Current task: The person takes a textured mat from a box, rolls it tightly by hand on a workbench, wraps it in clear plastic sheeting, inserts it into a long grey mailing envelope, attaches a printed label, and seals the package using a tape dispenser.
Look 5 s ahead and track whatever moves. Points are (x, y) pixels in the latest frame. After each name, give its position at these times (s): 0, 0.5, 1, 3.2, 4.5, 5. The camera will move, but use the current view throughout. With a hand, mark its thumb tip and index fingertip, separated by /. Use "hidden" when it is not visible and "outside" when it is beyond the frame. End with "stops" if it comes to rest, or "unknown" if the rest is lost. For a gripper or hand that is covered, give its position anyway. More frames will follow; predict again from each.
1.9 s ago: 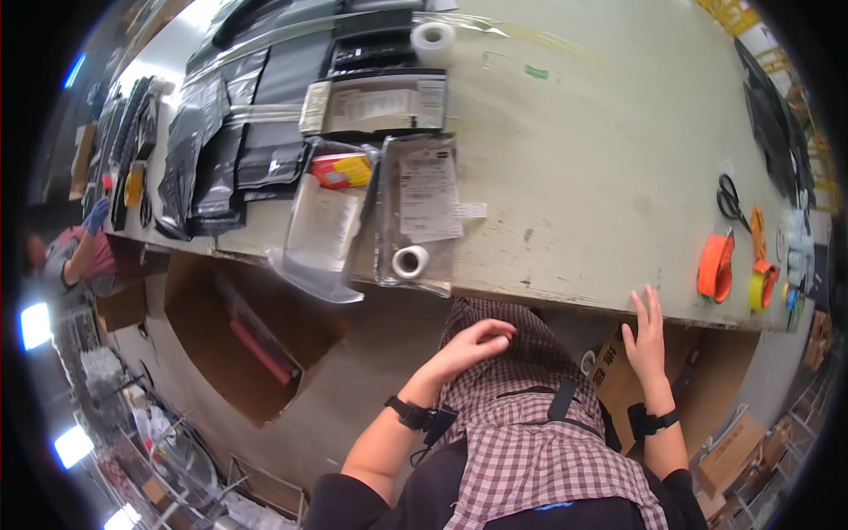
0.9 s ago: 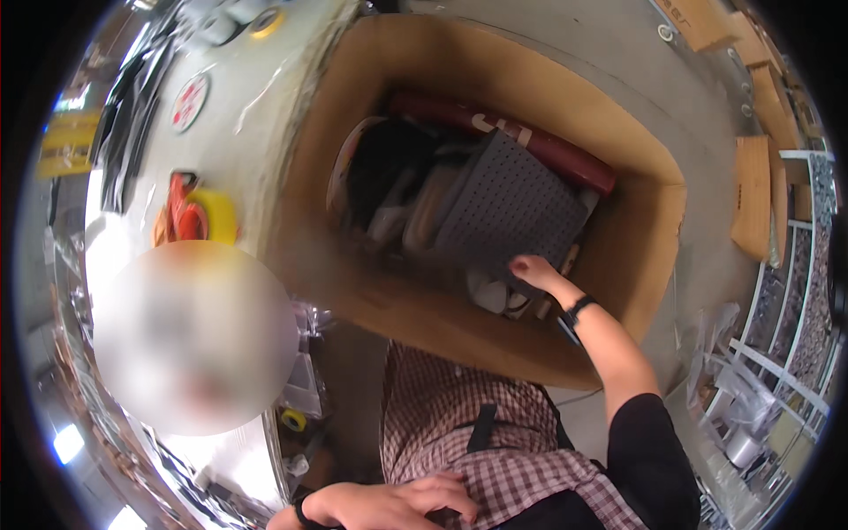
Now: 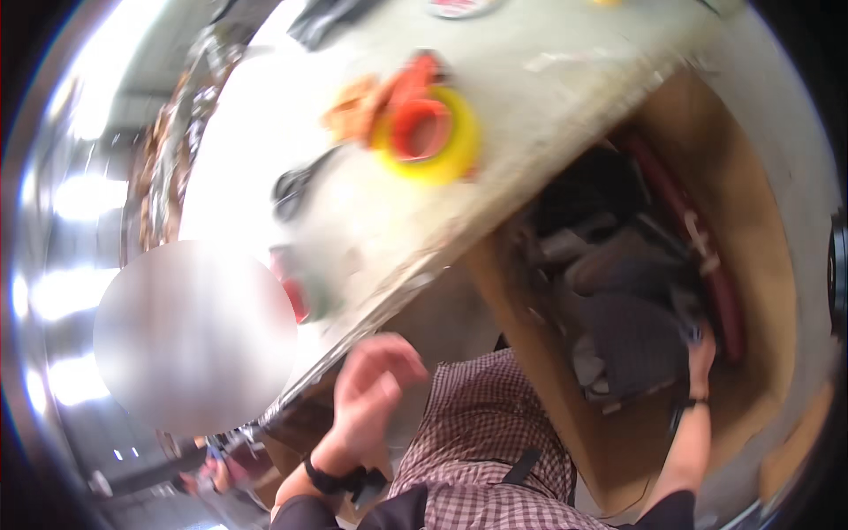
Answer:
grey-purple textured bath mat: (633, 344) (561, 487) (174, 384) (266, 297) (248, 254) (252, 266)
orange tape dispenser with green roll: (297, 285) (349, 232) hidden (321, 219) stops
left hand: (390, 387)/(400, 351) (361, 261)/(306, 241) (221, 373)/(255, 359) (247, 349)/(262, 344) (264, 347)/(270, 348) (302, 371)/(293, 353)
right hand: (695, 330)/(700, 319) outside (104, 398)/(84, 367) (284, 249)/(313, 259) (317, 264)/(328, 247) (323, 310)/(335, 328)

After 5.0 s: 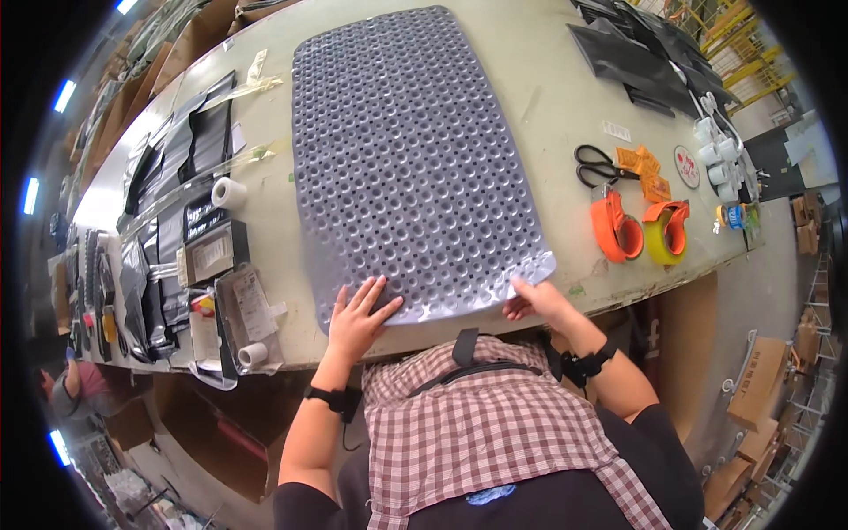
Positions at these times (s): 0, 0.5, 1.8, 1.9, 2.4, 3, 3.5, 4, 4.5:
grey-purple textured bath mat: (413, 170) (408, 163) (408, 158) (407, 159) (403, 150) (392, 134) (406, 151) (407, 174) (399, 157)
left hand: (386, 321)/(399, 296) (414, 282)/(415, 262) (379, 282)/(370, 270) (382, 280)/(368, 274) (394, 221)/(383, 217) (384, 122)/(374, 130) (389, 229)/(390, 197) (425, 257)/(407, 228) (408, 163)/(397, 158)
right hand: (516, 276)/(508, 297) (477, 274)/(466, 252) (482, 248)/(494, 242) (477, 249)/(491, 241) (444, 190)/(457, 187) (415, 150)/(417, 134) (456, 198)/(436, 183) (436, 235)/(449, 205) (421, 147)/(431, 141)

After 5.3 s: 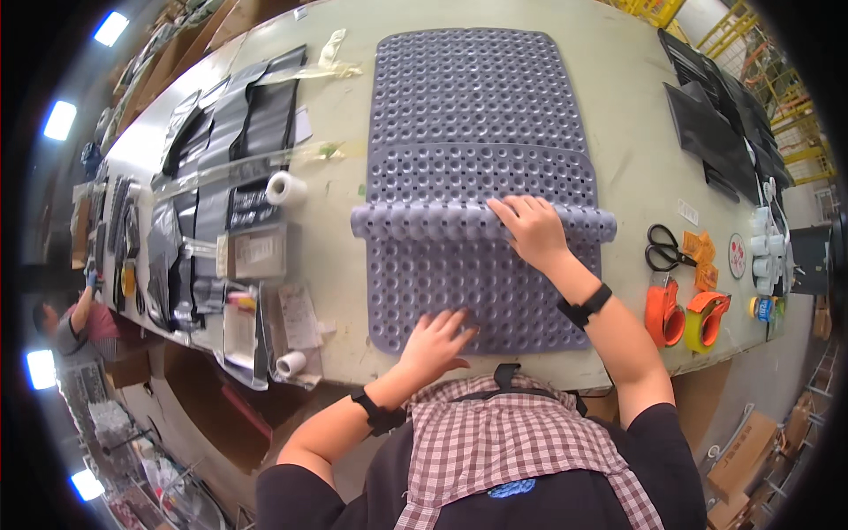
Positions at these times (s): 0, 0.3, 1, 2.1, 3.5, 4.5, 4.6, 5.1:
grey-purple textured bath mat: (480, 205) (478, 235) (489, 189) (486, 233) (470, 120) (501, 321) (502, 314) (499, 300)
left hand: (466, 357)/(473, 326) (445, 343)/(452, 331) (446, 247)/(440, 250) (462, 319)/(439, 301) (417, 156)/(433, 113) (369, 319)/(379, 298) (379, 304)/(387, 299) (385, 268)/(384, 273)
right hand: (510, 223)/(495, 200) (511, 290)/(494, 270) (527, 295)/(532, 255) (514, 345)/(530, 298) (520, 120)/(540, 120) (615, 314)/(602, 304) (619, 305)/(606, 299) (609, 302)/(611, 292)

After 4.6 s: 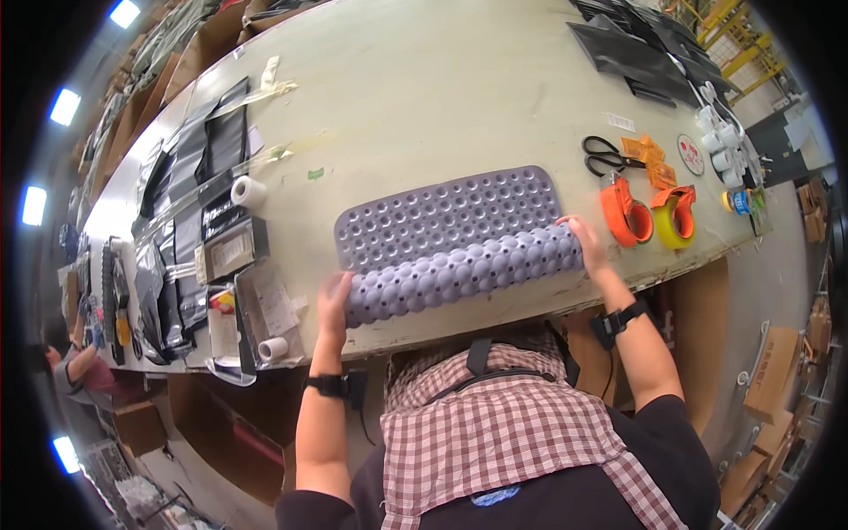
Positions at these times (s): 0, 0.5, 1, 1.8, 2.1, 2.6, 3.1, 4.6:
clear plastic sheet: hidden hidden hidden hidden hidden (593, 280) (593, 280) (424, 178)
left hand: (342, 274)/(350, 271) (341, 241)/(343, 251) (364, 260)/(352, 238) (456, 349)/(457, 343) (401, 335)/(400, 334) (430, 319)/(434, 322) (512, 379)/(510, 378) (295, 211)/(294, 200)
right hand: (572, 220)/(560, 220) (560, 217)/(560, 210) (553, 215)/(560, 202) (571, 349)/(575, 340) (497, 430)/(496, 431) (507, 447)/(507, 445) (617, 324)/(614, 320) (573, 180)/(579, 189)

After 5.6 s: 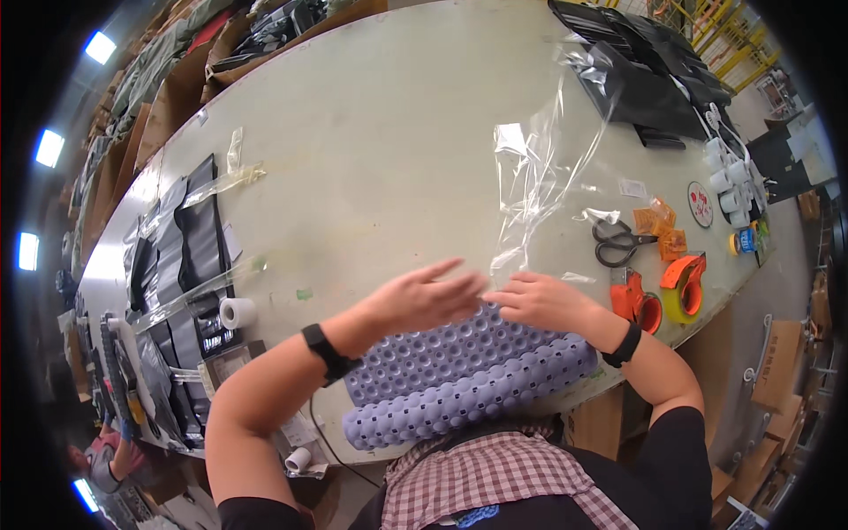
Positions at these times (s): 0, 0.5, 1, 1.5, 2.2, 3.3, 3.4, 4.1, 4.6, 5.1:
clear plastic sheet: (550, 185) (503, 215) (421, 233) (415, 226) (416, 229) (382, 200) (360, 206) (383, 228) (409, 224) (419, 246)
left hand: (450, 294)/(463, 284) (412, 264)/(408, 251) (359, 349)/(363, 328) (351, 351)/(352, 316) (338, 335)/(321, 311) (253, 274)/(273, 264) (246, 277)/(263, 268) (272, 326)/(276, 323) (298, 326)/(297, 324) (303, 333)/(291, 324)
right hand: (513, 311)/(510, 309) (540, 325)/(539, 321) (522, 284)/(501, 240) (458, 244)/(465, 189) (461, 268)/(447, 207) (387, 321)/(352, 293) (402, 315)/(373, 285) (519, 228)/(520, 227) (564, 245)/(575, 251) (571, 260)/(576, 261)

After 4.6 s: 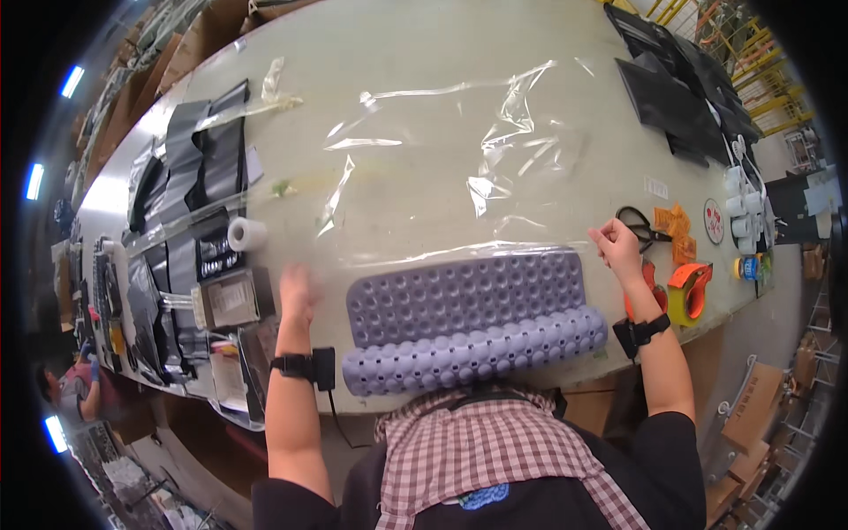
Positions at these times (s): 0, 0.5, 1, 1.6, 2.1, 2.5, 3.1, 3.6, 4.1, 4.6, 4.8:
grey-purple textured bath mat: (473, 331) (473, 331) (473, 331) (473, 331) (473, 331) (471, 332) (456, 253) (454, 234) (465, 297) (459, 246) (456, 295)
clear plastic sheet: (450, 172) (456, 196) (476, 188) (462, 176) (457, 171) (457, 171) (457, 171) (446, 169) (465, 238) (462, 217) (460, 266)
left hand: (310, 261)/(309, 259) (314, 269)/(304, 257) (344, 295)/(352, 270) (340, 324)/(344, 249) (341, 319)/(344, 250) (343, 318)/(347, 248) (323, 293)/(321, 233) (397, 270)/(401, 218) (432, 337)/(443, 271) (423, 272)/(445, 223) (416, 322)/(436, 275)
right hand: (591, 226)/(600, 234) (593, 243)/(598, 245) (602, 256)/(590, 236) (600, 257)/(594, 233) (603, 254)/(594, 231) (472, 372)/(467, 331) (430, 255)/(444, 222) (461, 253)/(462, 208) (480, 308)/(478, 259) (472, 260)/(477, 207) (492, 309)/(486, 273)

